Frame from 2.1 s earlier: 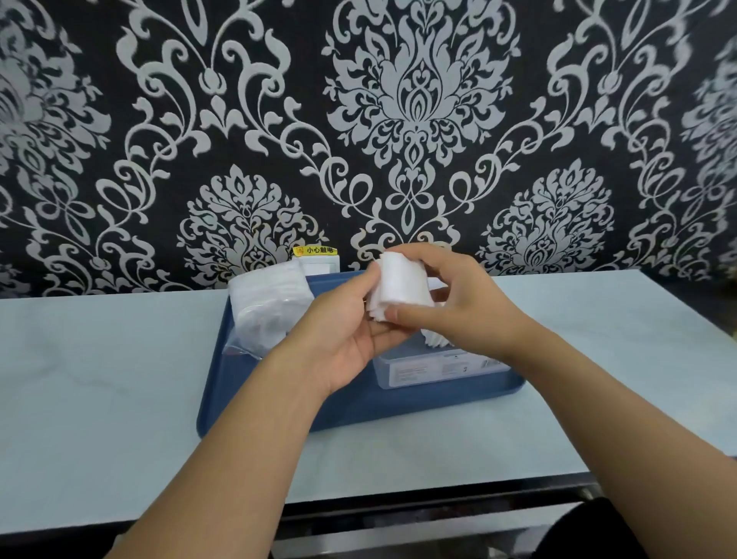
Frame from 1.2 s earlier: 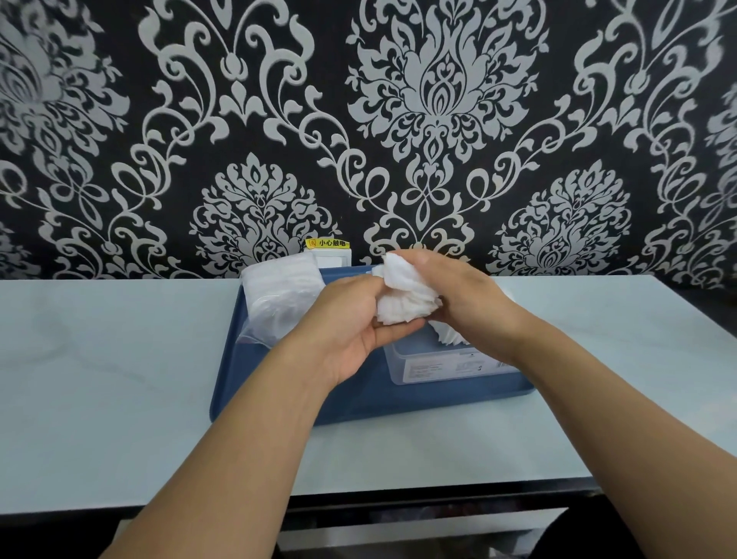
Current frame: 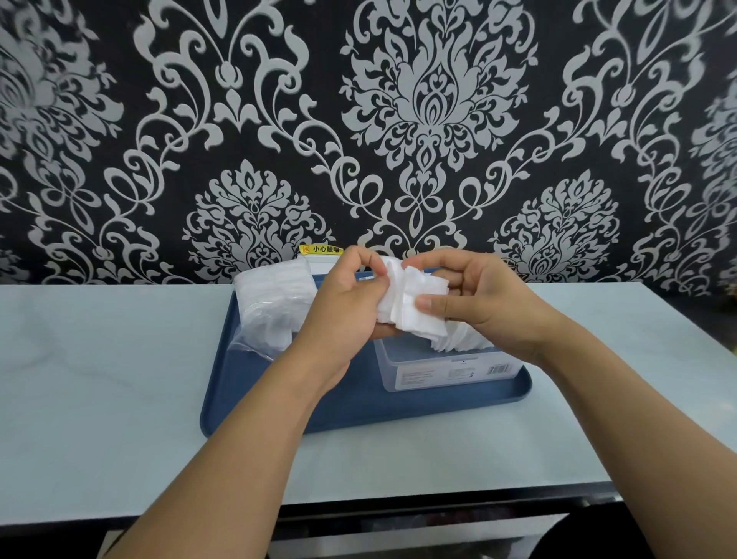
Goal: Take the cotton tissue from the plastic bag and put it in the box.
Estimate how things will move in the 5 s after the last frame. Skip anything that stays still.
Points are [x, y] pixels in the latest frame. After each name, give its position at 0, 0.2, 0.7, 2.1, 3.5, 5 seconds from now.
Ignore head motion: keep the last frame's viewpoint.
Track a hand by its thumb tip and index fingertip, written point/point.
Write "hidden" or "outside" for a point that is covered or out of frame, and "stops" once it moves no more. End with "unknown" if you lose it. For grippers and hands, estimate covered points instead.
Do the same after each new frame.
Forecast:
stack of white cotton tissues: [411, 299] [413, 293] [411, 298] [412, 282] [432, 333] [414, 327]
left hand: [386, 275]/[388, 273] [403, 265]/[390, 271] [391, 273]/[384, 283] [411, 271]/[420, 254] [407, 324]/[415, 338] [287, 343]/[263, 306]
right hand: [418, 305]/[406, 271] [424, 300]/[405, 271] [426, 298]/[412, 290] [406, 238]/[425, 225] [430, 304]/[450, 292] [272, 330]/[274, 297]

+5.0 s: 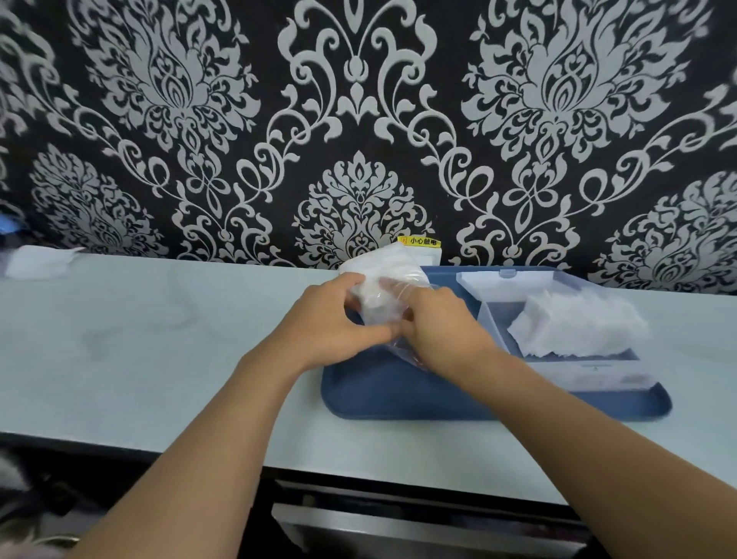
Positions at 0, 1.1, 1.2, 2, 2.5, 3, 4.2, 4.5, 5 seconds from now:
clear plastic bag of cotton tissues: [383, 288] [382, 279] [384, 275] [400, 295] stops
stack of white cotton tissues: [380, 302] [390, 303] [396, 301] [486, 299] [510, 290] [498, 297] [515, 294] [517, 294] [511, 292]
left hand: [404, 329]/[377, 292] [354, 297]/[357, 268] [356, 291]/[360, 264] [512, 262]/[529, 282] [536, 259]/[557, 276] [528, 256]/[543, 268] [511, 259]/[542, 269] [509, 261]/[535, 276] [501, 271]/[520, 278]
right hand: [384, 316]/[383, 285] [390, 319]/[381, 294] [393, 320]/[384, 283] [507, 295]/[478, 291] [505, 323]/[499, 257] [504, 319]/[510, 310] [527, 307]/[519, 258] [527, 310]/[521, 262] [535, 309]/[550, 289]

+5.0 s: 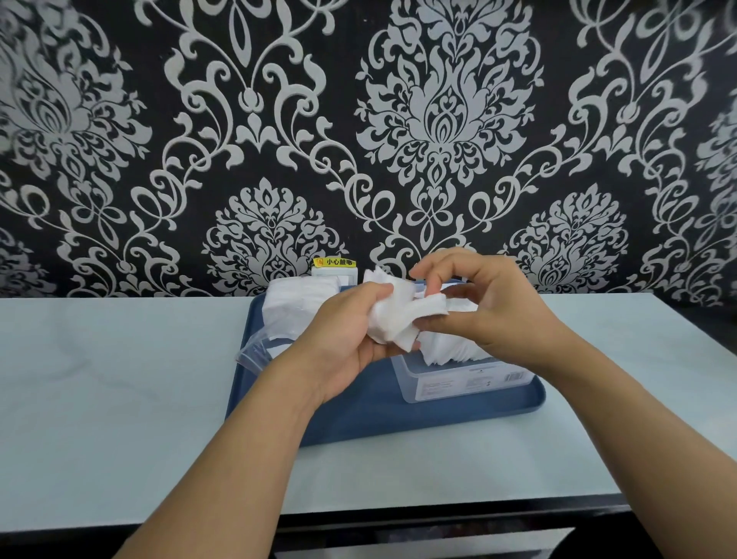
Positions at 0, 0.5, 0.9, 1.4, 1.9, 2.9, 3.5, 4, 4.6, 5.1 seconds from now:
clear plastic bag of cotton tissues: [293, 318] [293, 318] [293, 318] [293, 318] [293, 318] [293, 318] [293, 318] [293, 318] [302, 312] [296, 336]
clear plastic box: [461, 369] [461, 369] [461, 369] [461, 369] [461, 369] [448, 369] [461, 369] [428, 363] stops
stack of white cotton tissues: [400, 310] [407, 324] [398, 307] [419, 298] [429, 291] [418, 335] [421, 315] [414, 324] [407, 335] hidden
left hand: [391, 290]/[410, 295] [435, 324]/[438, 316] [423, 323]/[448, 304] [427, 299]/[424, 286] [427, 291]/[409, 268] [409, 347]/[405, 353] [418, 346]/[418, 352] [388, 325]/[386, 328] [284, 339]/[287, 309] [255, 290]/[256, 293]
right hand: [419, 324]/[428, 305] [412, 328]/[396, 257] [382, 267]/[384, 238] [436, 285]/[430, 270] [428, 277]/[429, 264] [413, 315]/[426, 287] [435, 339]/[427, 356] [403, 295]/[395, 313] [307, 357]/[309, 352] [316, 347]/[334, 370]

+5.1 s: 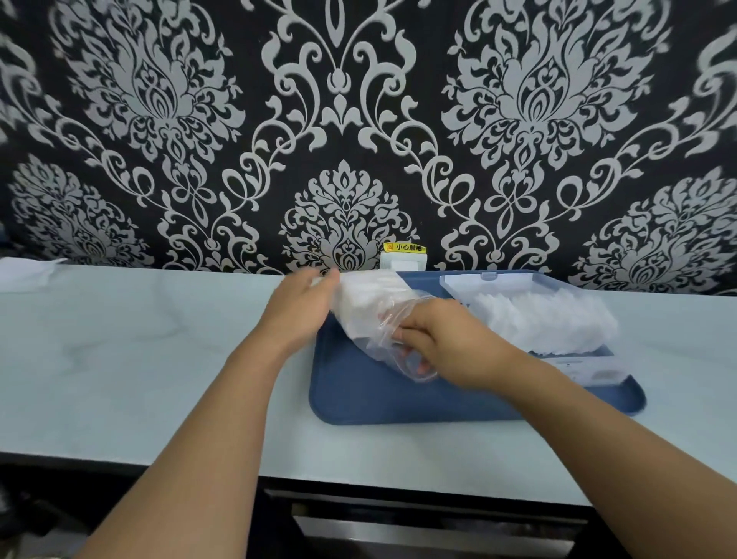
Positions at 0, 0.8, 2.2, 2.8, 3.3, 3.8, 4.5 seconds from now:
clear plastic bag of cotton tissues: [378, 316] [377, 310] [383, 313] [387, 313] [385, 306] [392, 305] [399, 293]
stack of white cotton tissues: hidden hidden [384, 318] [388, 320] [409, 317] [501, 290] [524, 288]
left hand: [338, 269]/[336, 273] [347, 286]/[349, 300] [351, 289]/[359, 295] [346, 285]/[355, 294] [330, 282]/[346, 284] [322, 282]/[338, 285] [546, 260]/[560, 276]
right hand: [396, 329]/[414, 353] [388, 327]/[371, 290] [396, 327]/[392, 319] [400, 339]/[399, 333] [405, 339]/[417, 321] [496, 301]/[493, 274] [544, 302]/[503, 233]

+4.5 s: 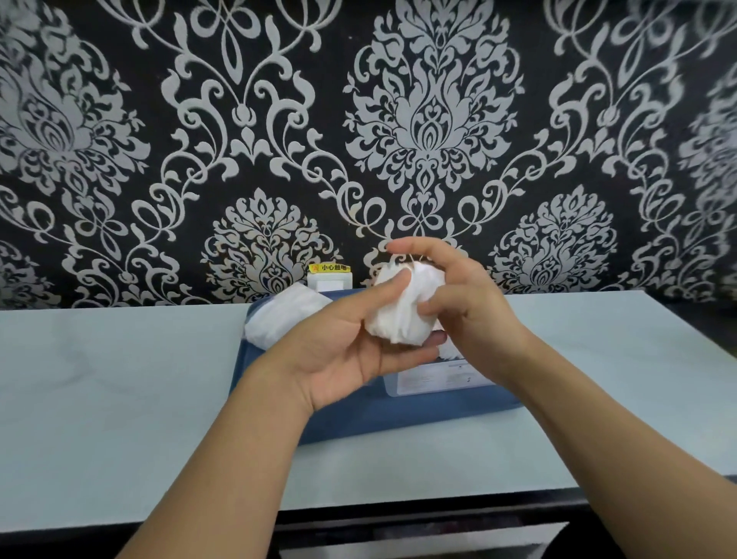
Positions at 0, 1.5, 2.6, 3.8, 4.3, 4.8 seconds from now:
clear plastic box: [443, 369] [443, 369] [443, 369] [443, 369] [433, 360] [428, 363]
stack of white cotton tissues: [405, 303] [399, 305] [404, 327] [405, 261] [393, 283] [382, 319]
left hand: [412, 279]/[435, 290] [431, 291]/[450, 306] [419, 292]/[442, 339] [388, 253]/[396, 265] [379, 333]/[367, 311] [372, 340]/[351, 349]
right hand: [424, 314]/[387, 254] [406, 288]/[417, 268] [413, 310]/[416, 307] [389, 250]/[380, 270] [379, 267]/[400, 290] [372, 303]/[403, 313]

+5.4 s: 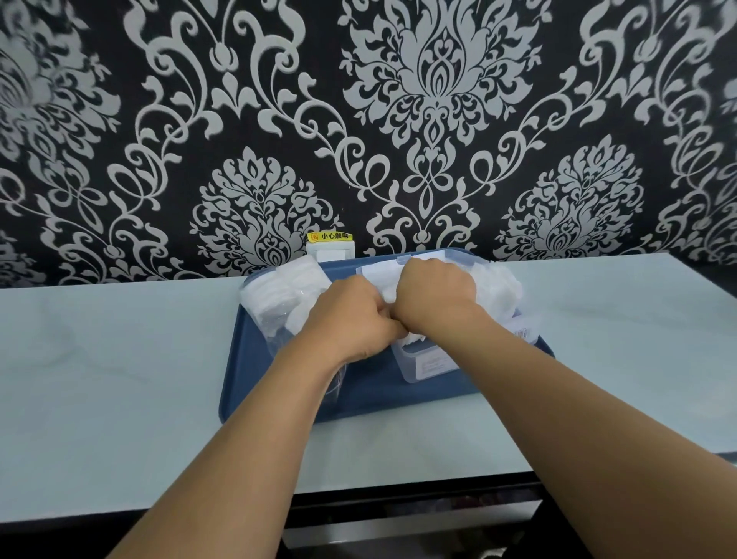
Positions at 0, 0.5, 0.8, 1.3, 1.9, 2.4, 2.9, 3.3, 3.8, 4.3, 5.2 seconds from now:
clear plastic bag of cotton tissues: [287, 309] [287, 309] [287, 309] [287, 309] [301, 332] [295, 313] [297, 315] [301, 305] [294, 293] stops
stack of white cotton tissues: [403, 311] [400, 304] [405, 316] [425, 306] [407, 306] [407, 306] hidden hidden hidden hidden hidden
stack of white cotton tissues: hidden hidden hidden hidden [310, 329] [298, 336] [298, 341] [308, 331] [388, 267] [404, 264] [421, 274]
left hand: [399, 327]/[373, 339] [410, 325]/[383, 312] [413, 316]/[407, 308] [423, 317]/[414, 283] [271, 259]/[261, 237] [272, 286]/[285, 278] [281, 287]/[295, 275] [276, 277]/[284, 281] [377, 205]/[365, 200] [410, 266]/[405, 256] [386, 255]/[413, 254]
right hand: [405, 303]/[409, 290] [399, 281]/[407, 288] [407, 302]/[405, 304] [456, 321]/[449, 342] [347, 374]/[347, 387] [323, 328]/[303, 307] [337, 343]/[323, 339] [323, 327]/[316, 323] [364, 300]/[377, 220] [384, 311]/[399, 214] [425, 282]/[411, 265]

